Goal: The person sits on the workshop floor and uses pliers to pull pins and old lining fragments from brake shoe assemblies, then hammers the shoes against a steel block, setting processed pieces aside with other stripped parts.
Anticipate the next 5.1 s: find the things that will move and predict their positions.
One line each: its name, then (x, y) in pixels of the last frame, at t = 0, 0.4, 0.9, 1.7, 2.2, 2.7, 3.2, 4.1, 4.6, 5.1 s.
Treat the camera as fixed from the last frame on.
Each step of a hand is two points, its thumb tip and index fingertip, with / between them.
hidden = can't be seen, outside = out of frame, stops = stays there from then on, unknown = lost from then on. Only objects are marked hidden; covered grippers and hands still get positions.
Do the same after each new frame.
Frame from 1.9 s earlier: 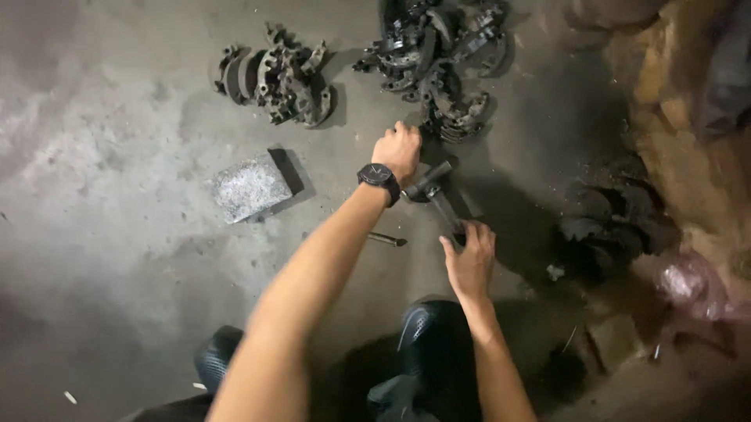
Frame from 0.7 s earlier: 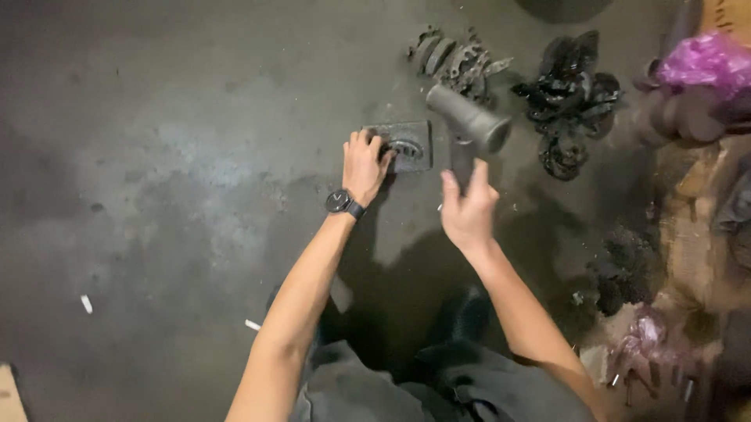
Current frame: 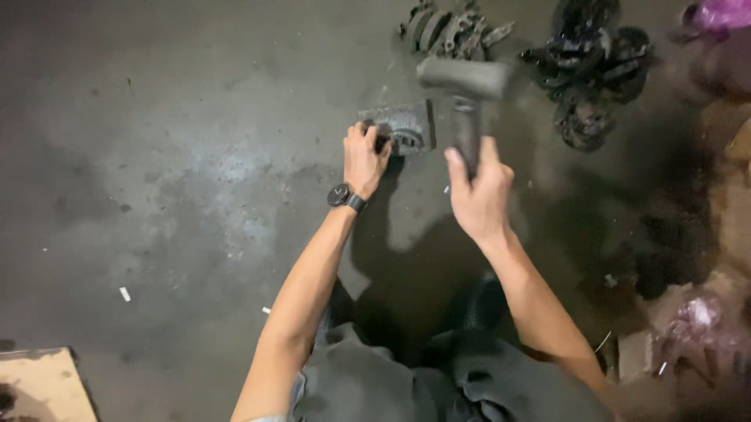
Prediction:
metal hammer: (465, 100) (463, 110) (479, 135) (483, 145) (487, 144) (485, 145) (482, 146) (484, 138) (438, 124) (434, 139)
curved brake shoe: hidden hidden hidden hidden (463, 46) (418, 90) hidden hidden hidden hidden
curved brake shoe: (420, 26) (420, 26) (420, 26) (420, 26) (420, 26) (420, 26) (420, 26) (388, 55) (392, 131) (392, 129)
short gray lining fragment: hidden (410, 123) (410, 123) (410, 123) (410, 123) (410, 123) (410, 123) (410, 123) (417, 102) (409, 65)
left hand: (389, 146)/(378, 136) (389, 145)/(375, 138) (388, 149)/(375, 136) (462, 27)/(447, 20) (449, 57)/(460, 28) (419, 100)/(416, 90) (439, 13)/(428, 11) (380, 67)/(378, 51) (378, 131)/(381, 117) (397, 153)/(384, 141)
right hand: (448, 151)/(460, 153) (449, 159)/(458, 158) (481, 165)/(497, 155) (494, 172)/(506, 157) (490, 166)/(508, 158) (488, 168)/(506, 159) (486, 169)/(503, 160) (484, 163)/(503, 152) (442, 149)/(440, 162) (433, 171)/(442, 178)

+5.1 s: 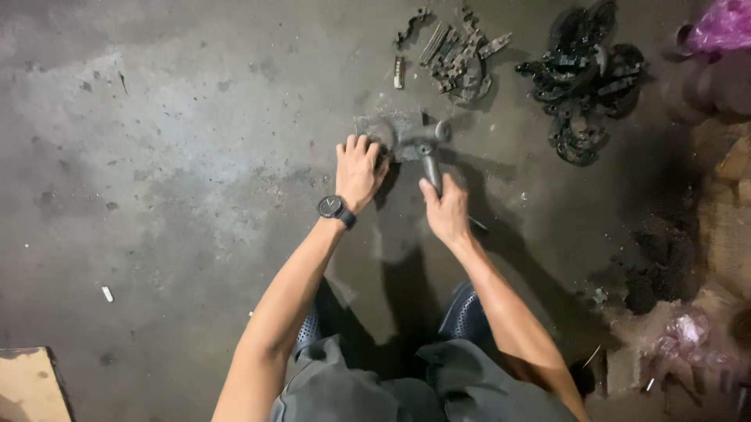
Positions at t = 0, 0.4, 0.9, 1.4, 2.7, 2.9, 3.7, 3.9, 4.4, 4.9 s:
metal hammer: (426, 150) (422, 156) (427, 149) (436, 144) (461, 146) (467, 153) (454, 152) (435, 159) (423, 139) (456, 130)
curved brake shoe: (383, 138) (386, 140) (388, 138) (391, 139) (390, 133) (392, 150) (390, 143) (395, 149) stops
left hand: (387, 163)/(374, 150) (390, 160)/(385, 144) (392, 159)/(389, 144) (390, 161)/(388, 144) (383, 166)/(372, 102) (379, 178)/(377, 116) (374, 152)/(369, 148) (385, 160)/(377, 150) (386, 160)/(377, 153) (386, 161)/(373, 156)
right hand: (424, 182)/(433, 190) (428, 182)/(439, 181) (426, 175)/(436, 170) (430, 166)/(439, 165) (452, 182)/(456, 186) (455, 180)/(458, 191) (448, 187)/(453, 197) (439, 192)/(446, 196) (430, 174)/(445, 176) (451, 171)/(466, 176)

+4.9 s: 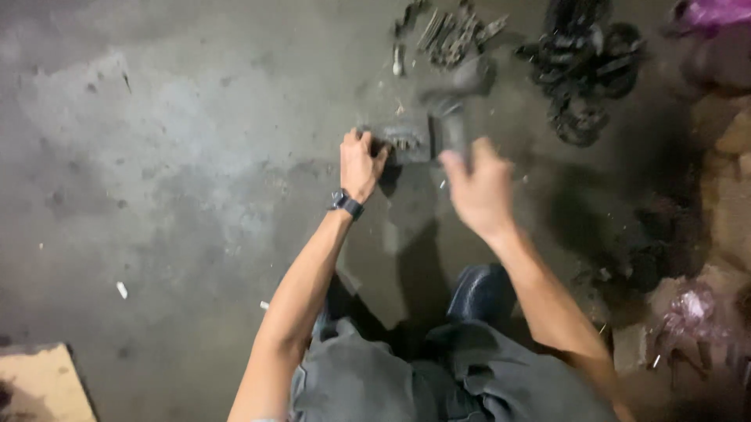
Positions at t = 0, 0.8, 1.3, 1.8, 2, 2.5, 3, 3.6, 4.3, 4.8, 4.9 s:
metal hammer: (453, 114) (457, 151) (431, 145) (467, 156) (447, 109) (441, 116) (490, 136) (475, 147) (457, 156) (461, 144) (457, 139)
curved brake shoe: (407, 16) (407, 16) (407, 16) (407, 16) (407, 16) (407, 16) (407, 16) (407, 16) (391, 30) (397, 132) (397, 137)
left hand: (386, 151)/(373, 147) (378, 148)/(362, 144) (375, 146)/(360, 146) (376, 147)/(360, 146) (376, 147)/(361, 141) (375, 147)/(361, 143) (382, 145)/(374, 135) outside/(411, 11) (388, 46)/(368, 30) (380, 138)/(391, 120) (386, 146)/(397, 129)
right hand: (450, 155)/(466, 159) (451, 164)/(460, 155) (434, 169)/(440, 169) (452, 168)/(457, 174) (441, 158)/(455, 156) (437, 165)/(445, 165) (478, 161)/(479, 170) (463, 168)/(461, 179) (455, 185)/(474, 180) (452, 173)/(467, 174) (450, 172)/(462, 175)

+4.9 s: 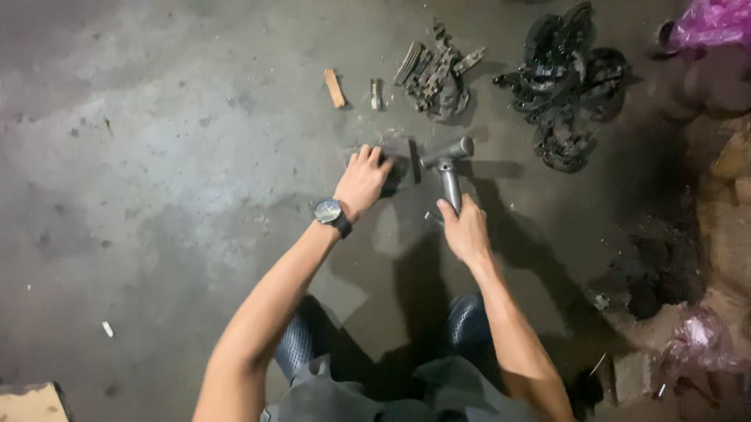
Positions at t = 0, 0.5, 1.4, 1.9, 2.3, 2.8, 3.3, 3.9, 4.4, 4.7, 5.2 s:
metal hammer: (448, 170) (476, 145) (488, 116) (486, 108) (468, 149) (471, 172) (463, 172) (464, 163) (458, 156) (447, 151) (427, 164)
curved brake shoe: (410, 63) (410, 63) (410, 63) (410, 63) (410, 63) (410, 63) (410, 63) (404, 72) (387, 162) (379, 151) (383, 151)
left hand: (378, 176)/(388, 160) (379, 174)/(368, 166) (377, 173)/(366, 164) (378, 172)/(364, 164) (375, 174)/(365, 165) (411, 31)/(402, 43) (394, 92)/(388, 81) (393, 76)/(390, 71) (372, 157)/(377, 148) (389, 177)/(382, 160) (388, 172)/(384, 154)
right hand: (441, 202)/(454, 205) (435, 195)/(452, 192) (444, 189)/(455, 185) (447, 182)/(457, 181) (458, 184)/(462, 192) (460, 197)/(470, 203) (454, 198)/(469, 204) (456, 192)/(476, 191) (450, 187)/(467, 185) (445, 187)/(453, 191) (431, 191)/(444, 188)

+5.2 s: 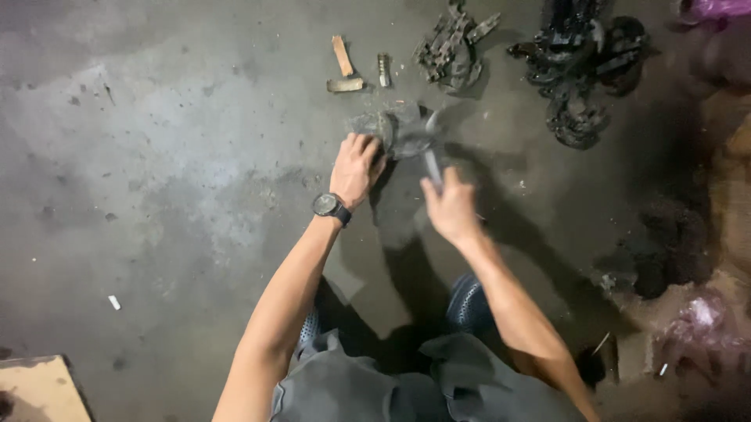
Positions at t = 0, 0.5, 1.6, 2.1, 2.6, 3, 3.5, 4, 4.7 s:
metal hammer: (425, 148) (425, 135) (460, 148) (458, 150) (432, 159) (412, 153) (395, 149) (457, 143) (468, 149)
curved brake shoe: (380, 132) (382, 133) (377, 152) (378, 165) (389, 151) (384, 149) (375, 153) (391, 150) outside
left hand: (385, 155)/(381, 137) (384, 159)/(382, 141) (371, 177)/(361, 120) (377, 169)/(375, 156) (374, 158)/(365, 146) (376, 159)/(368, 148) (376, 160)/(370, 146) (377, 164)/(369, 155) outside
right hand: (429, 176)/(442, 173) (426, 167)/(437, 171) (449, 177)/(463, 179) (450, 183)/(460, 184) (433, 192)/(445, 190) (416, 183)/(431, 183) (412, 178)/(431, 174) (447, 180)/(458, 185) (454, 175)/(453, 189)

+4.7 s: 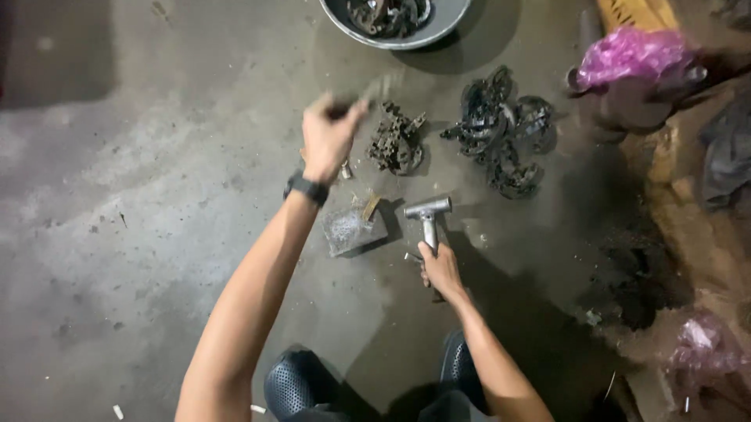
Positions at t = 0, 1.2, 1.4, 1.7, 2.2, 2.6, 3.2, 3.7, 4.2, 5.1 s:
metal hammer: (428, 223) (409, 225) (416, 225) (411, 231) (398, 204) (381, 214) (427, 221) (392, 233) (387, 228) (388, 225)
curved brake shoe: hidden (367, 153) (350, 178) (348, 226) (353, 238) (365, 232) (366, 229) (365, 228) (362, 230) (360, 231)
left hand: (364, 109)/(353, 107) (355, 150)/(353, 160) (336, 184)/(340, 188) (347, 238)/(346, 241) (342, 240)/(343, 229) (356, 239)/(348, 229) (356, 236)/(345, 229) (353, 238)/(342, 228) (351, 239)/(341, 234) (350, 243)/(343, 237)
right hand: (421, 246)/(424, 258) (409, 252)/(423, 252) (412, 250)/(425, 254) (409, 260)/(414, 269) (396, 235)/(408, 240) (382, 246)/(396, 240) (389, 237)/(401, 230) (387, 242)/(395, 234) (394, 247)/(403, 249) (382, 244)/(393, 231)

